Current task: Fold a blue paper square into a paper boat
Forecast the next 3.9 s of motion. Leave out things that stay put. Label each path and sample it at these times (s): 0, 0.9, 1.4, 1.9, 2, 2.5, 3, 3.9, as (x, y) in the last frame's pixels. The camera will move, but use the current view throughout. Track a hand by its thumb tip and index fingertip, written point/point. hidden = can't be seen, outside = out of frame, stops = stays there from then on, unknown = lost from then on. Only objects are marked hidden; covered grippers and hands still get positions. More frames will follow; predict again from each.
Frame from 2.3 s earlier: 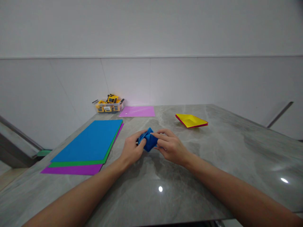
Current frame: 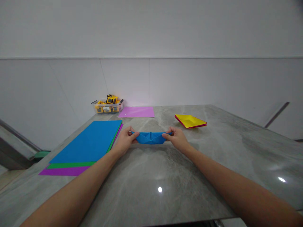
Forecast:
blue folded paper boat: (151, 138) (157, 135) (158, 137) (154, 155) (154, 155) (154, 155) (154, 156) (151, 152)
left hand: (141, 133)/(135, 135) (151, 142)/(142, 145) (150, 141)/(146, 142) (158, 152)/(157, 148) (158, 151)/(157, 149) (157, 153)/(154, 153) (154, 144)/(154, 149) (153, 141)/(157, 143)
right hand: (162, 135)/(167, 136) (159, 151)/(162, 126) (162, 142)/(161, 127) (161, 155)/(148, 140) (160, 155)/(148, 139) (150, 158)/(146, 140) (146, 155)/(149, 137) (146, 151)/(145, 154)

